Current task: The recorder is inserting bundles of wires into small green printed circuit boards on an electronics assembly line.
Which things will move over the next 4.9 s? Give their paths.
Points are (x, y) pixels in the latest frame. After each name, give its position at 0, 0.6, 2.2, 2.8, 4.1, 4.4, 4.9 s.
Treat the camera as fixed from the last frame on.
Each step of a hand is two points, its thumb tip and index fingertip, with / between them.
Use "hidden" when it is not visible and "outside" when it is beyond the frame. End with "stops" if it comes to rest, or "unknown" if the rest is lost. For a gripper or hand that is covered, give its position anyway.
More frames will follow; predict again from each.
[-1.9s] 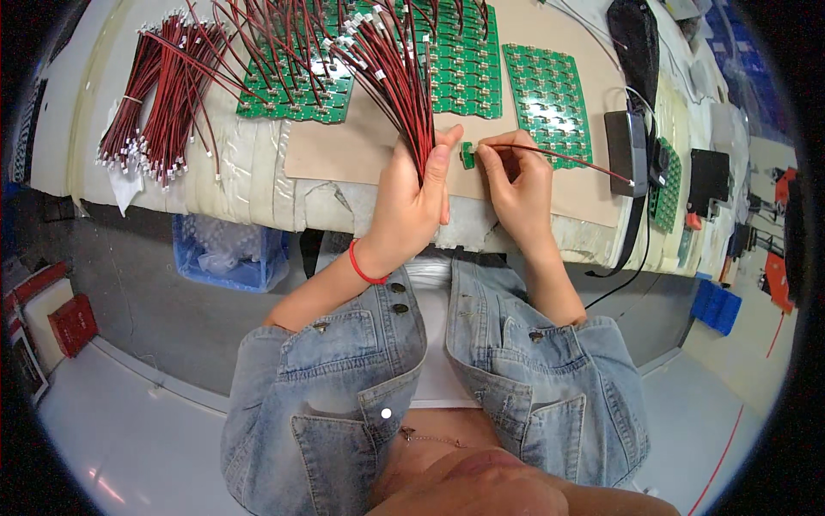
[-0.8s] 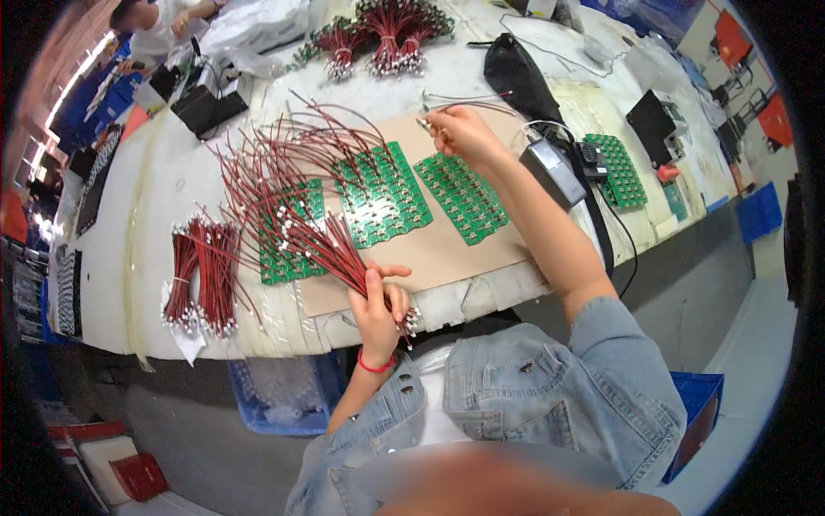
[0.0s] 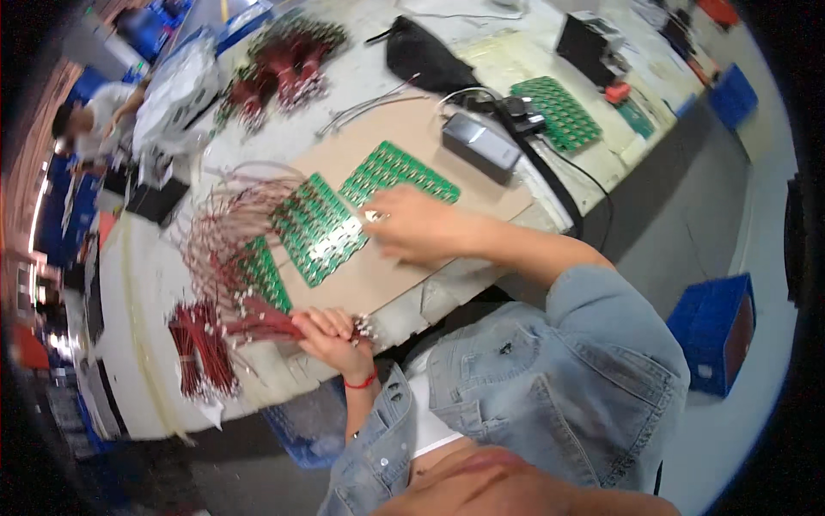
bundle of red and black wires: (273, 322) (231, 230) (313, 179) (264, 198) stops
green circuit board panel: (398, 181) (376, 191) stops
red and black wire with white connectors: hidden hidden (330, 144) (384, 102) (388, 89) (381, 90) (372, 87)
left hand: (291, 320)/(310, 320) (249, 232)/(275, 235) (345, 188)/(352, 192) (294, 199)/(303, 215) (294, 198)/(309, 225) (293, 197)/(308, 225) unknown
right hand: (386, 255)/(371, 230) (361, 240)/(350, 215) (383, 148)/(385, 153) (394, 127)/(392, 129) (386, 135)/(390, 134) stops

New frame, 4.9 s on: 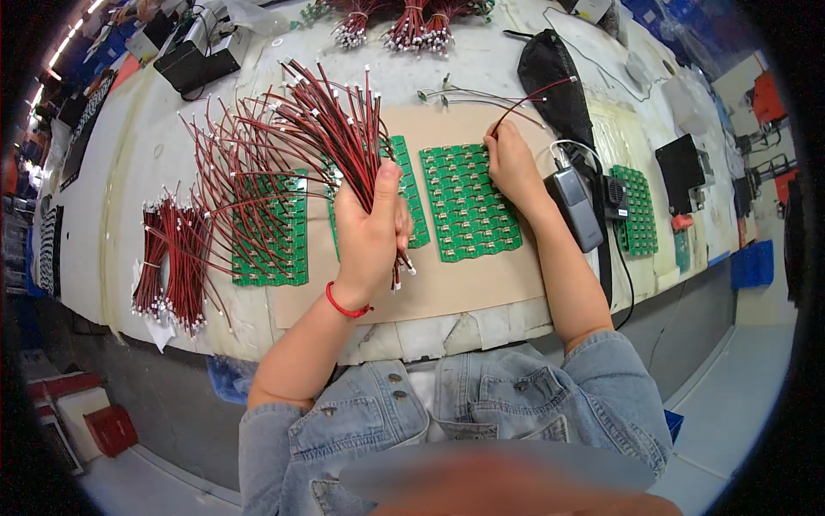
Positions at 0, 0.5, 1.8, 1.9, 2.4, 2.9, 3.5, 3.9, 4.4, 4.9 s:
bundle of red and black wires: (350, 145) (348, 143) (324, 144) (318, 143) (341, 139) (339, 139) (344, 142) (344, 145) (338, 137) (328, 141)
red and black wire with white connectors: hidden hidden hidden hidden hidden (526, 83) (474, 98) (487, 94) (467, 90) (480, 100)
right hand: (491, 136)/(492, 136) (491, 136)/(494, 133) (493, 133)/(509, 134) (461, 161)/(475, 165) (418, 246)/(426, 249) (508, 137)/(504, 142) (477, 137)/(477, 135) (476, 141)/(479, 142) (473, 139)/(475, 140) (400, 250)/(406, 239)

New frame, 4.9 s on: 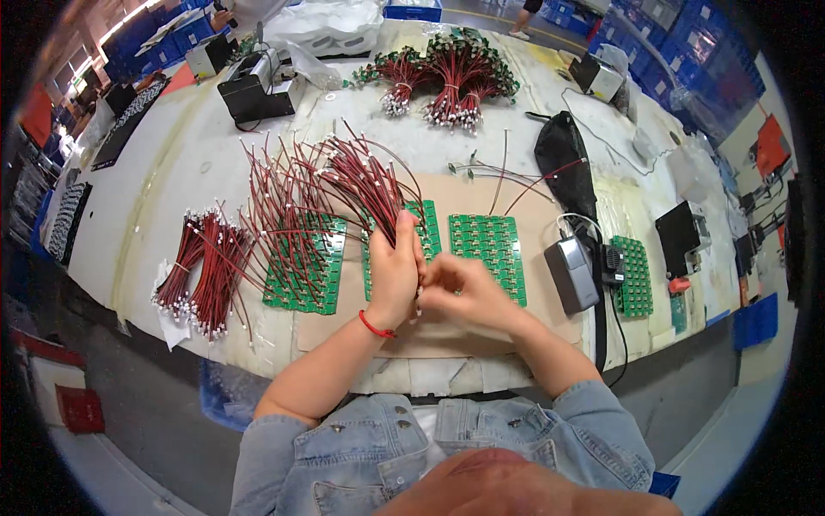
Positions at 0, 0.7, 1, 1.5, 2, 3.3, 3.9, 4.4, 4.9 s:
bundle of red and black wires: (375, 193) (382, 194) (387, 193) (388, 195) (387, 195) (372, 191) (363, 192) (368, 192) (390, 186)
red and black wire with white connectors: hidden hidden hidden (501, 228) (517, 175) (501, 161) (503, 191) (483, 180) (483, 180)
red and black wire with white connectors: hidden hidden hidden hidden hidden hidden hidden (399, 230) (413, 219)
left hand: (401, 209)/(414, 228) (422, 210)/(422, 226) (426, 213)/(424, 228) (422, 215)/(428, 231) (416, 211)/(427, 228) (397, 207)/(412, 216) (387, 203)/(407, 212) (392, 205)/(410, 215) (422, 211)/(428, 223)
right hand: (422, 294)/(428, 286) (444, 271)/(436, 287) (437, 275)/(434, 290) (501, 248)/(496, 251) (481, 206)/(481, 205) (479, 208)/(482, 209) (465, 213)/(485, 195) (428, 287)/(433, 283) (442, 277)/(443, 283)

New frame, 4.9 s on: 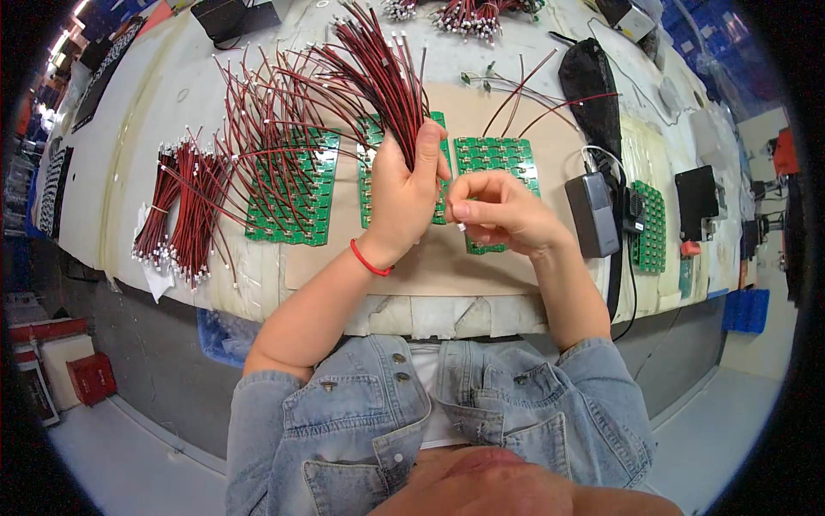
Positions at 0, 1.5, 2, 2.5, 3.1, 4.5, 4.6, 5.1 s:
bundle of red and black wires: (393, 93) (374, 97) (373, 100) (362, 97) (366, 93) (350, 102) stops
red and black wire with white connectors: (424, 133) (485, 81) (494, 84) stops
red and black wire with white connectors: hidden hidden hidden hidden (413, 162) (568, 123) (555, 118) (552, 101)
left hand: (433, 125)/(439, 140) (409, 114)/(426, 133) (406, 114)/(426, 133) (394, 111)/(417, 126) (403, 109)/(416, 126) (376, 107)/(400, 127) (381, 107)/(404, 128) (387, 113)/(403, 134)
right hand: (455, 207)/(454, 213) (472, 133)/(473, 130) (470, 134)/(473, 132) (477, 130)/(486, 134) (434, 198)/(439, 211) (539, 144)/(537, 143) (533, 146)/(531, 146) (530, 154)/(530, 150)

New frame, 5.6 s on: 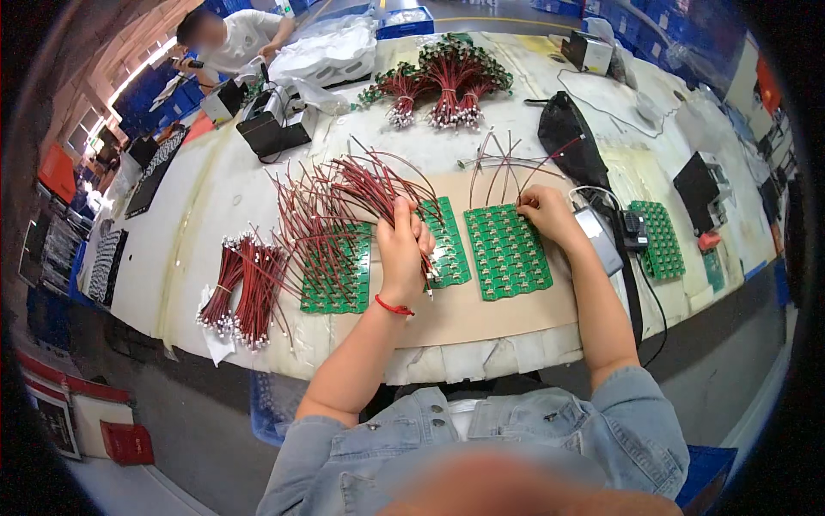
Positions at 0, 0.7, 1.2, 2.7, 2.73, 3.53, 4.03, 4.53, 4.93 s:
bundle of red and black wires: (378, 191) (399, 184) (402, 196) (399, 203) (399, 203) (376, 200) (382, 202) (391, 203) (394, 203)
red and black wire with white connectors: hidden hidden (444, 185) (540, 164) (540, 164) (536, 169) (522, 181) hidden hidden
red and black wire with white connectors: hidden hidden hidden hidden hidden hidden (414, 241) (529, 169) (521, 166)
left hand: (400, 197)/(414, 211) (422, 200)/(434, 216) (430, 216)/(434, 237) (424, 217)/(429, 234) (424, 217)/(429, 234) (391, 207)/(414, 217) (405, 216)/(425, 227) (411, 218)/(431, 225) (416, 218)/(434, 229)
right hand: (521, 209)/(523, 205) (443, 286)/(446, 280) (469, 228)/(466, 228) (507, 203)/(511, 203) (507, 202)/(511, 202) (505, 202)/(516, 200) (440, 291)/(441, 289) (514, 192)/(511, 202) (493, 201)/(496, 202)

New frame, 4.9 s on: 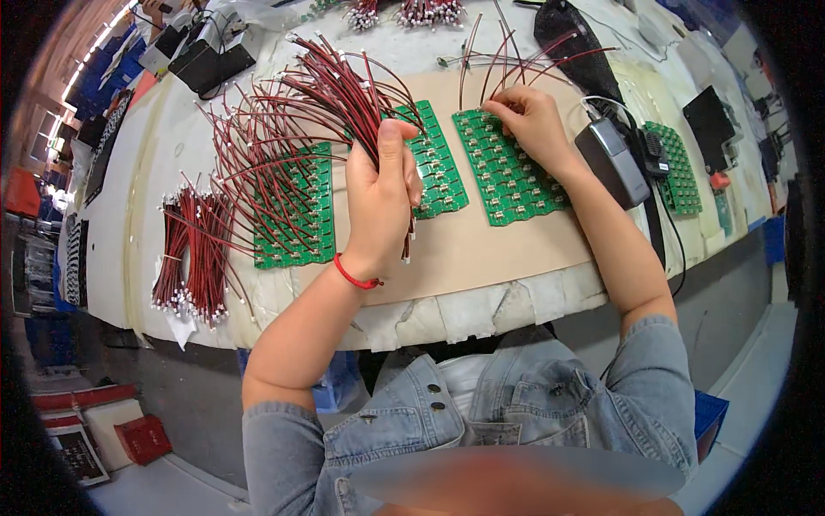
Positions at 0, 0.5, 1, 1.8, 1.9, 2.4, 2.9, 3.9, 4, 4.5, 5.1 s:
bundle of red and black wires: (356, 107) (354, 108) (334, 104) (336, 105) (340, 105) (344, 106) (366, 103) (313, 114) (327, 111) (334, 109) (324, 111)
red and black wire with white connectors: (526, 61) (526, 58) (496, 58) (498, 63) (498, 63) (498, 63) (498, 63) hidden hidden hidden hidden
red and black wire with white connectors: hidden hidden hidden (373, 147) (375, 145) (377, 127) (499, 55) (539, 62) (515, 43) (526, 58) (516, 54)
left hand: (389, 124)/(416, 138) (389, 123)/(414, 138) (360, 111)/(393, 123) (366, 116)/(393, 128) (374, 116)/(398, 129) (383, 124)/(408, 140) (391, 126)/(416, 142) (331, 113)/(364, 143) (346, 116)/(376, 144) (359, 117)/(386, 138) (347, 114)/(379, 132)
right hand: (488, 106)/(491, 107) (484, 110)/(490, 108) (486, 113)/(494, 112) (437, 206)/(448, 212) (442, 199)/(444, 211) (442, 198)/(435, 222) (572, 72)/(548, 84) (490, 93)/(489, 101) (478, 93)/(481, 99) (472, 111)/(478, 108) (470, 117)/(478, 113)

